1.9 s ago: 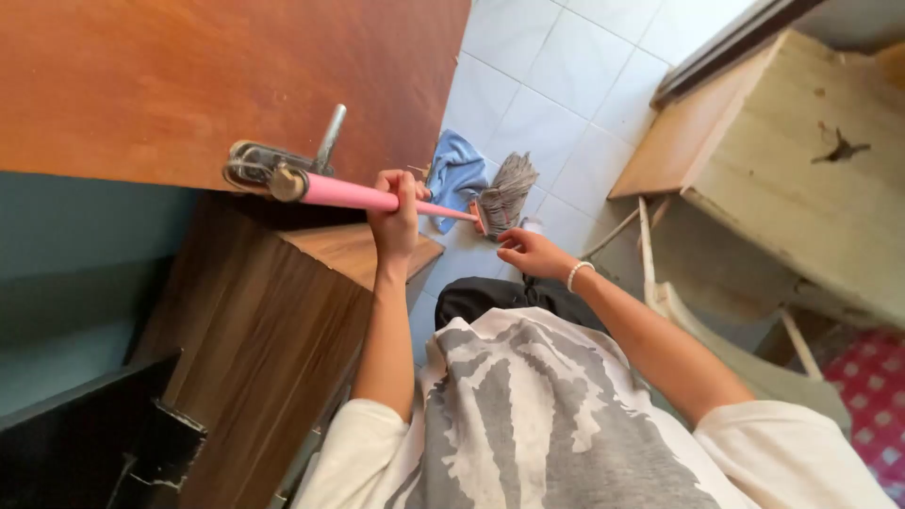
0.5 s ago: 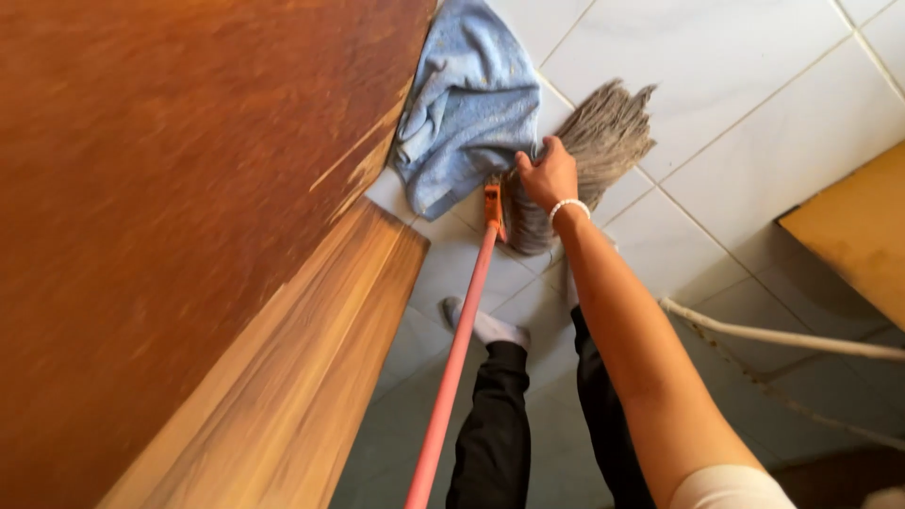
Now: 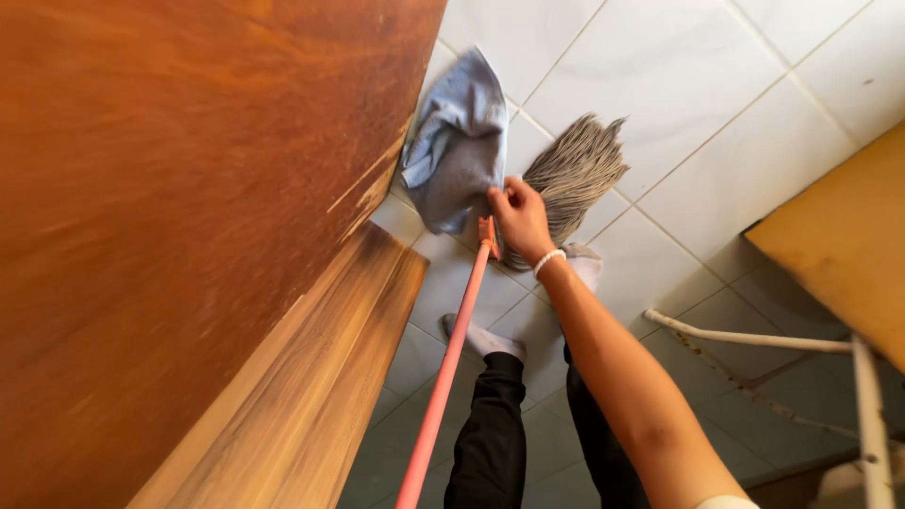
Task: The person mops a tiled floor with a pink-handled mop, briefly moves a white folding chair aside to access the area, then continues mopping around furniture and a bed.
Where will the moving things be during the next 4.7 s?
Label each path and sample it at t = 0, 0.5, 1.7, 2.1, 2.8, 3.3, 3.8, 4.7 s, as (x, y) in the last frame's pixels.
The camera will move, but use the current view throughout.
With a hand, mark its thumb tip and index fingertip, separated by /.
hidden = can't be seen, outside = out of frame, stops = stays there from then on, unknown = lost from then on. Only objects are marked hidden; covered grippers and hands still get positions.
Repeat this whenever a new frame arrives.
pink-handled string mop: hidden (470, 376) outside outside hidden hidden hidden hidden
blue cloth towel: (458, 141) (704, 254) hidden outside stops
right hand: (494, 190)/(500, 199) (662, 487)/(693, 502) unknown

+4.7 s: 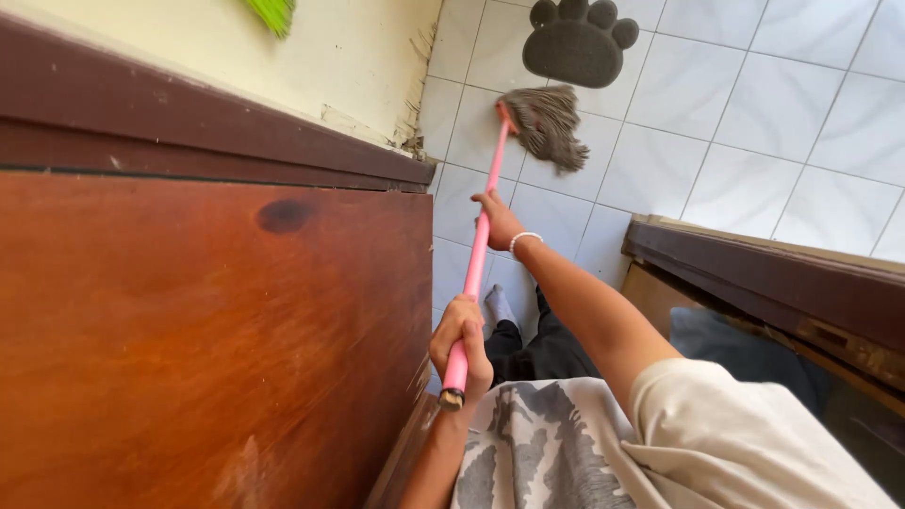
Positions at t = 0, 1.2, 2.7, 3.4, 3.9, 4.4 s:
pink-handled string mop: (491, 187) (515, 256) (564, 457) (597, 431) (452, 387) (573, 445)
left hand: (466, 317)/(475, 345) (390, 341)/(412, 347) outside/(502, 501) (619, 425)/(599, 417) (491, 373)/(478, 374) (589, 422)/(572, 423)
right hand: (474, 221)/(469, 198) (503, 252)/(514, 257) (515, 478)/(508, 418) outside outside outside

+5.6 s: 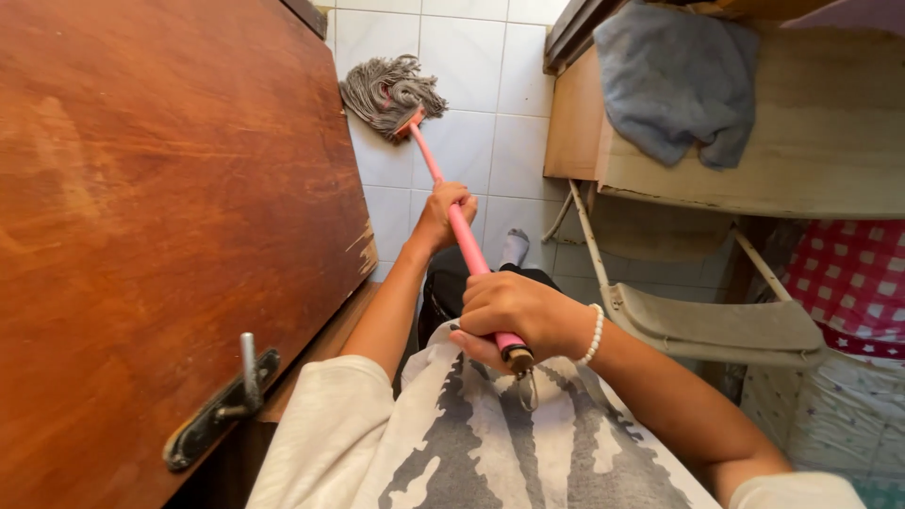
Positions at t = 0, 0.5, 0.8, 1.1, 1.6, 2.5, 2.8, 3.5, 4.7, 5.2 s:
pink-handled string mop: (440, 181) (591, 242) (505, 261) (445, 299) (543, 296) (485, 383) (457, 433) (598, 457) (571, 502) outside
left hand: (475, 202)/(459, 215) (598, 254)/(574, 253) (523, 270)/(504, 274) (469, 291)/(453, 300) (552, 278)/(538, 288) (504, 358)/(491, 359) (479, 389)/(469, 398) (601, 420)/(587, 417) (572, 447)/(564, 455) (598, 481)/(582, 485)
right hand: (457, 329)/(499, 341) (624, 372)/(639, 411) (533, 430)/(560, 451) (484, 463)/(519, 474) (586, 476)/(618, 491) outside outside outside outside outside

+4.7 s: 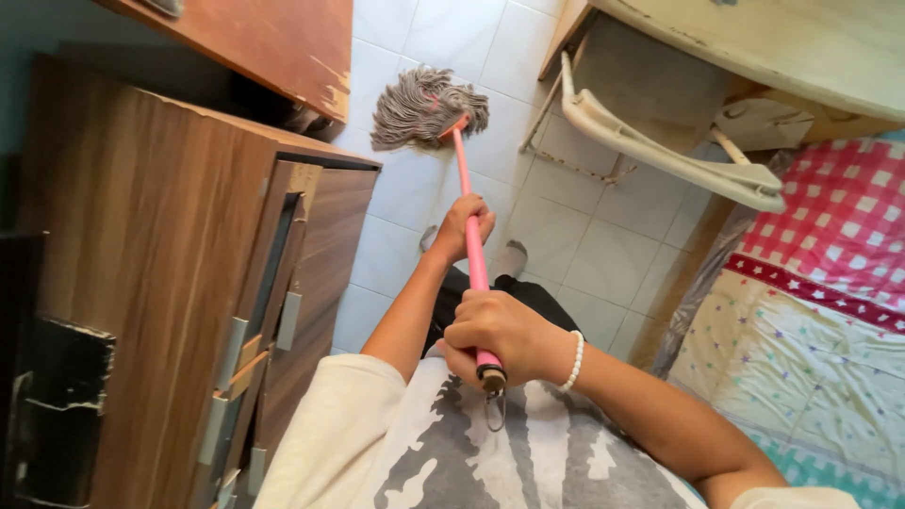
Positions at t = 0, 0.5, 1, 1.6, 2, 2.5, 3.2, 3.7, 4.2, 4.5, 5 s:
pink-handled string mop: (467, 189) (493, 238) (372, 292) (446, 321) (401, 235) (449, 270) (577, 355) (438, 411) (557, 431) (705, 465) outside
left hand: (490, 216)/(478, 223) (507, 253)/(489, 254) (413, 290)/(401, 297) (479, 275)/(457, 294) (437, 237)/(425, 239) (480, 267)/(470, 274) (579, 343)/(558, 342) (465, 377)/(451, 383) (552, 382)/(538, 392) (659, 419)/(643, 419) (687, 473)/(670, 467)
right hand: (454, 346)/(482, 359) (455, 373)/(480, 407) (356, 460)/(378, 477) outside (422, 396)/(446, 407) (487, 417)/(515, 433) outside outside outside outside outside

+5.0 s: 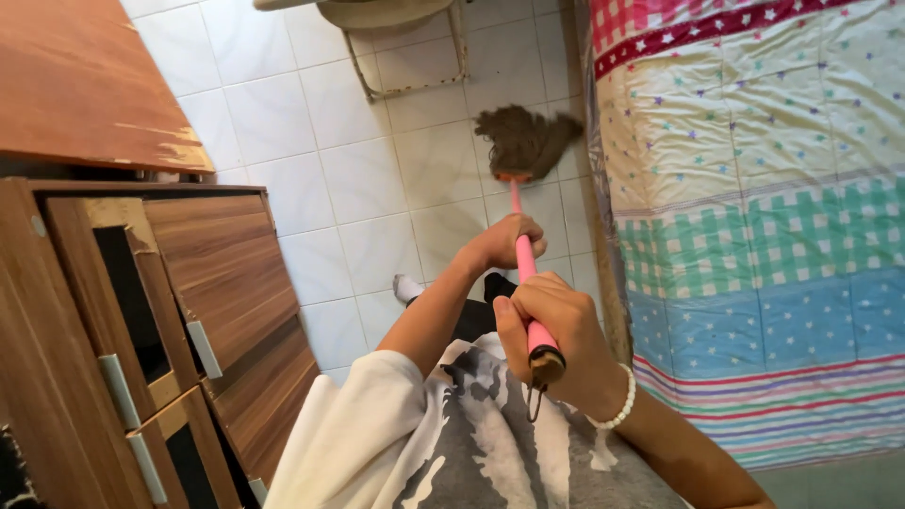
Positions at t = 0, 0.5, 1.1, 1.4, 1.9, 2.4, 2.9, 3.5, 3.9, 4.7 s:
pink-handled string mop: (518, 215) (354, 269) (176, 290) (158, 300) (156, 308) (180, 301) (197, 312) (240, 290) (276, 260) (276, 260)
white folding chair: (393, 20) (393, 20) (393, 20) (393, 20) (393, 20) (393, 20) (393, 20) (393, 20) (393, 20) outside
left hand: (540, 245)/(523, 250) (347, 306)/(330, 317) (124, 322)/(121, 333) (28, 346)/(31, 350) outside/(14, 367) (36, 357)/(75, 349) (27, 370)/(69, 361) (139, 275)/(155, 280) (219, 140)/(224, 147) outside
right hand: (492, 296)/(529, 343) (200, 437)/(243, 444) outside outside outside outside (25, 373)/outside (131, 237)/(119, 226) (287, 14)/outside outside

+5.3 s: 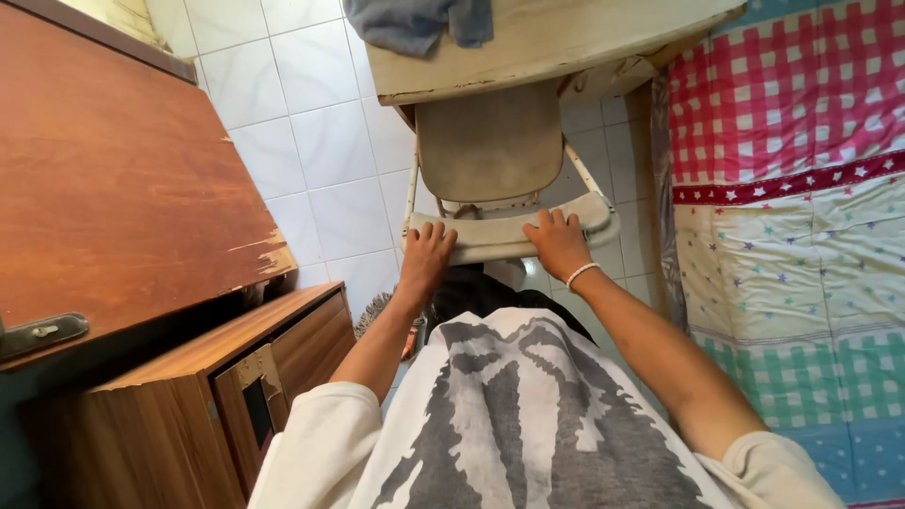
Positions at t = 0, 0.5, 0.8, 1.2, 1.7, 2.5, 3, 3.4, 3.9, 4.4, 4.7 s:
white folding chair: (492, 173) (498, 187) (503, 201) (513, 238) (516, 262) (515, 269) (526, 256) (518, 263) (511, 250) (633, 204) (705, 175)
left hand: (442, 250)/(448, 242) (444, 284)/(452, 266) (448, 313)/(459, 293) (452, 341)/(466, 317) (447, 341)/(459, 315) (446, 295)/(448, 270) (455, 256)/(462, 230) (430, 248)/(441, 206) (451, 235)/(460, 206) (696, 92)/(694, 83) (825, 29)/(835, 20)
right hand: (546, 242)/(537, 237) (561, 275)/(554, 261) (574, 300)/(566, 285) (588, 340)/(581, 323) (579, 354)/(574, 319) (492, 226)/(528, 227) (557, 183)/(556, 200) (682, 295)/(673, 249) (707, 273)/(695, 234) outside outside

